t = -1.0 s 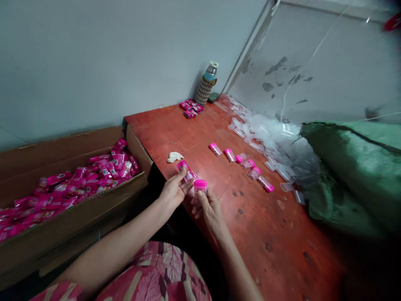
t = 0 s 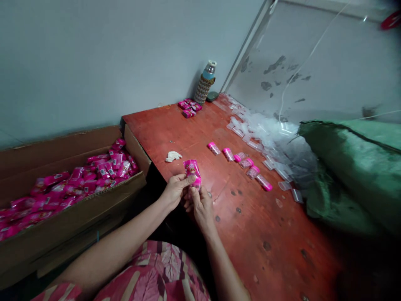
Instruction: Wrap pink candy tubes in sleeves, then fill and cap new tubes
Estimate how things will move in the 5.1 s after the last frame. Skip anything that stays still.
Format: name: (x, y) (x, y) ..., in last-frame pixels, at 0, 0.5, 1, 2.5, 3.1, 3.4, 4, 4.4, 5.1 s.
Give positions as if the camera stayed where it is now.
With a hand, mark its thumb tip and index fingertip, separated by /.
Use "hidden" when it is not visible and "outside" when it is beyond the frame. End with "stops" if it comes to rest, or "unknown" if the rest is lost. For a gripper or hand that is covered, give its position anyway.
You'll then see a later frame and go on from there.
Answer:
pink printed sleeve: hidden hidden hidden (198, 180) (203, 190) (198, 182) (191, 177) (188, 175) (192, 176)
pink-capped candy tube: (264, 182) (264, 182) (264, 182) (264, 182) (264, 182) (256, 181) (249, 192) (207, 198) (198, 193)
left hand: (196, 178)/(193, 182) (199, 182)/(197, 189) (198, 181)/(195, 190) (190, 182)/(195, 178) (207, 193)/(204, 196) (199, 185)/(199, 186) (191, 179)/(191, 178) (188, 175)/(188, 176) (195, 176)/(195, 186)
right hand: (192, 187)/(191, 193) (195, 189)/(193, 194) (195, 190)/(193, 195) (202, 182)/(204, 178) (240, 175)/(240, 173) (258, 188)/(249, 180) (244, 192)/(250, 195) (204, 201)/(205, 201) (195, 194)/(194, 198)

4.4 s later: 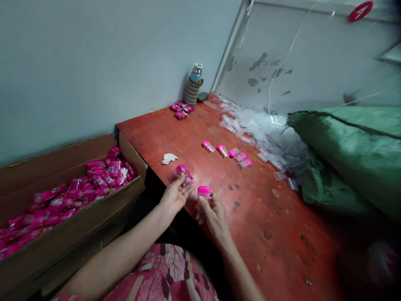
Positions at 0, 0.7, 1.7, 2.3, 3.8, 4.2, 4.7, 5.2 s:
pink printed sleeve: (184, 175) (188, 175) (192, 172) (201, 185) (197, 176) (201, 175) (197, 176) (195, 174)
pink-capped candy tube: (204, 195) (195, 190) (201, 187) (218, 183) (202, 191) (202, 193) (200, 188) (198, 189)
left hand: (185, 174)/(184, 176) (191, 175)/(191, 184) (194, 176)/(197, 181) (202, 186)/(202, 192) (201, 182)/(199, 182) (204, 184)/(202, 194) (204, 183)/(202, 193) (196, 181)/(198, 190)
right hand: (201, 198)/(202, 198) (192, 192)/(191, 196) (200, 190)/(197, 195) (206, 184)/(209, 183) (199, 196)/(199, 197) (203, 195)/(198, 198) (199, 194)/(198, 198) (201, 197)/(195, 191)

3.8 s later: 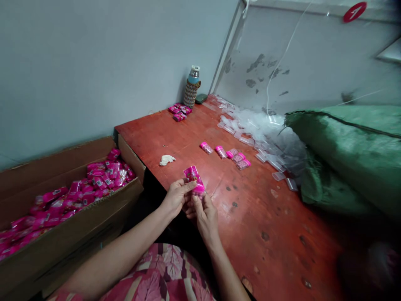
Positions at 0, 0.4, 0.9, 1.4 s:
left hand: (196, 183)/(195, 183) (199, 184)/(197, 195) (199, 184)/(198, 194) (191, 181)/(193, 191)

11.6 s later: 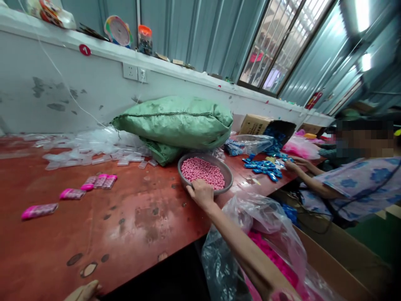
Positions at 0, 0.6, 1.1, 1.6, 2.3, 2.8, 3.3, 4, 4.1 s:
bunch of pink-capped candy tubes: (80, 189) (80, 189) (80, 189) (72, 194) outside stops
bowl of pink candy balls: (204, 173) (152, 217) (155, 223) stops
handful of empty clear tubes: (133, 159) (133, 159) (133, 159) (133, 159) (133, 159) (127, 165) (120, 154) (134, 195) (134, 196)
right hand: (189, 187)/(193, 188) (94, 277)/(99, 264) (124, 198)/(120, 192) (101, 186)/(99, 183) (130, 148)/(136, 145) (121, 158)/(120, 158) (114, 141)/(114, 143) (144, 178)/(142, 170) (141, 181)/(139, 173)

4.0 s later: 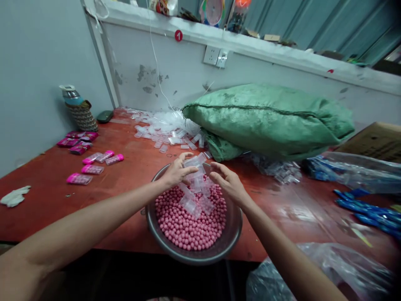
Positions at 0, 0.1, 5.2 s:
left hand: (198, 168)/(195, 153) (201, 176)/(196, 155) unknown

